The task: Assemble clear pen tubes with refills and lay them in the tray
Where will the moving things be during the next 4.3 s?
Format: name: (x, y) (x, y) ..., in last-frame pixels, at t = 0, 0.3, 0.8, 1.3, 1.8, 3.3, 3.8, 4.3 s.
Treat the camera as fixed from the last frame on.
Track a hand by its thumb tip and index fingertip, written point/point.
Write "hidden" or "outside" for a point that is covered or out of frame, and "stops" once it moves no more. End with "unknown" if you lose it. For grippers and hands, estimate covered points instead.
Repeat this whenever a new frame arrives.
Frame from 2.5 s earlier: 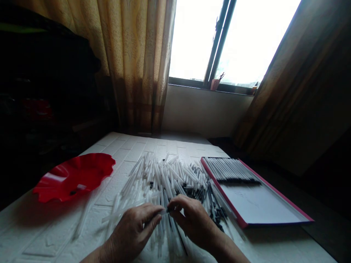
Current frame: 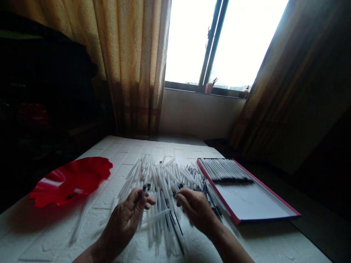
clear pen tube: (142, 201) (140, 201) (141, 202) (142, 187) (152, 205) (166, 219) stops
left hand: (147, 202)/(151, 201) (137, 184)/(135, 187) (141, 185)/(139, 192) (137, 184)/(140, 184) (151, 212)/(155, 194) (160, 223)/(157, 236) (159, 223)/(156, 237) (159, 226)/(156, 240)
right hand: (177, 198)/(176, 208) (182, 190)/(184, 202) (197, 201)/(196, 208) (193, 210)/(190, 214) (181, 216)/(176, 211) (180, 220)/(174, 220) (175, 223)/(172, 227) (174, 223)/(173, 229)

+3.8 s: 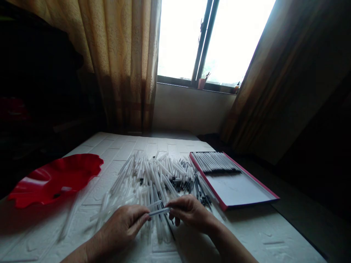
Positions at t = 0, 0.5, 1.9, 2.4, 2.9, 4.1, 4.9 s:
clear pen tube: (157, 213) (158, 212) (197, 154) (199, 157) (200, 159) hidden hidden
clear pen tube: (151, 205) (151, 205) (151, 205) (151, 205) (151, 205) (141, 194) (140, 193)
left hand: (151, 215)/(148, 228) (151, 217)/(148, 230) (150, 208)/(155, 205) unknown
right hand: (166, 212)/(164, 217) (165, 213)/(165, 219) (192, 156)/(192, 159) unknown

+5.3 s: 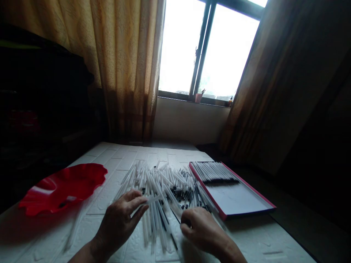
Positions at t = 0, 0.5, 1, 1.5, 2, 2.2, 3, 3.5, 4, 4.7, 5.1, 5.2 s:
clear pen tube: (146, 200) (149, 206) (150, 207) (153, 212) (147, 203) (150, 207) (155, 211) (156, 212) (155, 212) (155, 214) stops
thin black pen refill: (178, 221) (185, 222) (183, 226) (175, 212) hidden hidden hidden hidden hidden hidden hidden hidden
small black pen plug: hidden hidden hidden hidden (184, 220) (183, 217) (170, 204) (169, 206) (167, 209) (166, 210) stops
left hand: (146, 205)/(148, 203) (148, 209)/(153, 205) (148, 210)/(153, 205) (152, 214)/(157, 209) (148, 209)/(151, 204) (148, 210)/(152, 207) (149, 215)/(155, 215) (150, 216)/(155, 217) (149, 215)/(154, 217) (150, 216)/(152, 219) stops
right hand: (186, 226)/(182, 231) (185, 225)/(182, 217) (186, 231)/(182, 226) (172, 210)/(171, 208) (185, 208)/(184, 213) (189, 221)/(182, 224) (169, 205)/(168, 204) (168, 210)/(166, 209) (169, 209)/(165, 212) (169, 211)/(165, 214) (170, 208)/(169, 220) (170, 207)/(172, 223)

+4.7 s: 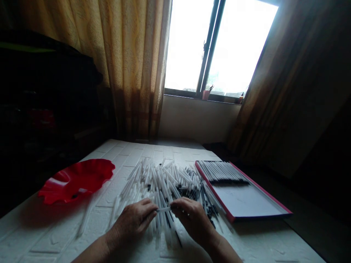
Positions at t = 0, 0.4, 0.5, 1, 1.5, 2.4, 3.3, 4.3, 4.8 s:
clear pen tube: (160, 210) (161, 211) (161, 211) (161, 208) (162, 212) (161, 211) (161, 210) (158, 201) (141, 213)
left hand: (155, 211)/(157, 215) (155, 213)/(158, 216) (155, 213)/(159, 217) (155, 211)/(158, 215) (156, 214)/(159, 218) (155, 213)/(158, 217) (155, 212)/(158, 216) (148, 190)/(150, 191) (151, 193)/(153, 197)
right hand: (174, 208)/(170, 211) (175, 206)/(174, 217) (175, 205)/(177, 220) (175, 205)/(172, 204) (173, 205)/(177, 220) (174, 205)/(174, 216) (174, 207)/(173, 212) (174, 214)/(176, 224) (170, 236)/(169, 237)

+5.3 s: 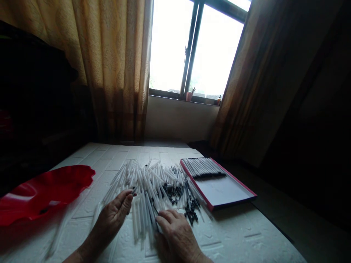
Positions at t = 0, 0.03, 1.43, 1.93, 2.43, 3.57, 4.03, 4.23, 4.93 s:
clear pen tube: (126, 200) (126, 200) (131, 199) (103, 182) (98, 182) (109, 187) (111, 186) (110, 189) (134, 204)
clear pen cap: hidden hidden hidden hidden hidden hidden hidden (124, 188) (153, 196)
left hand: (134, 197)/(135, 197) (133, 196)/(134, 196) (135, 202)/(137, 199) (108, 181)/(111, 179) (105, 180)/(108, 178) (114, 185)/(117, 184) (114, 187)/(119, 185) (115, 187)/(119, 185) (136, 205)/(142, 202)
right hand: (158, 234)/(154, 223) (154, 235)/(152, 224) (176, 195)/(173, 197) (180, 183)/(176, 182) (137, 188)/(133, 188) (124, 192)/(128, 191) (123, 191)/(124, 185) (122, 190)/(124, 185) (155, 200)/(152, 201)

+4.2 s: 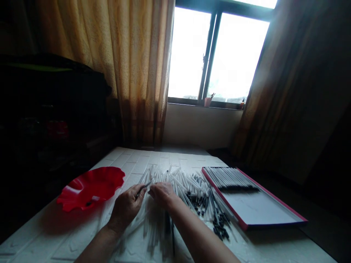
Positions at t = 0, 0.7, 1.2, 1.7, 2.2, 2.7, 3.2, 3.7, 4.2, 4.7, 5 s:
clear pen tube: (140, 190) (163, 206) (164, 207) (164, 205) (165, 209) (167, 218) (167, 220) (171, 201) (183, 198) (220, 172) hidden
clear pen cap: (150, 190) (181, 201) (181, 198) (179, 200) (176, 206) (173, 217) (173, 220) (187, 200) (198, 188) (217, 164) hidden
left hand: (144, 188)/(147, 187) (165, 208)/(170, 205) (165, 210)/(169, 207) (164, 209)/(168, 205) (165, 211)/(168, 210) (163, 218)/(164, 223) (163, 220)/(164, 227) (161, 205)/(163, 201) (167, 211)/(168, 215) (166, 207)/(166, 206) (164, 203)/(164, 203)
right hand: (148, 191)/(150, 187) (184, 205)/(179, 206) (183, 199)/(179, 195) (180, 200)/(180, 198) (173, 209)/(175, 209) (173, 219)/(173, 226) (172, 220)/(173, 228) (183, 200)/(181, 203) (183, 196)/(180, 199) (214, 172)/(215, 169) unknown

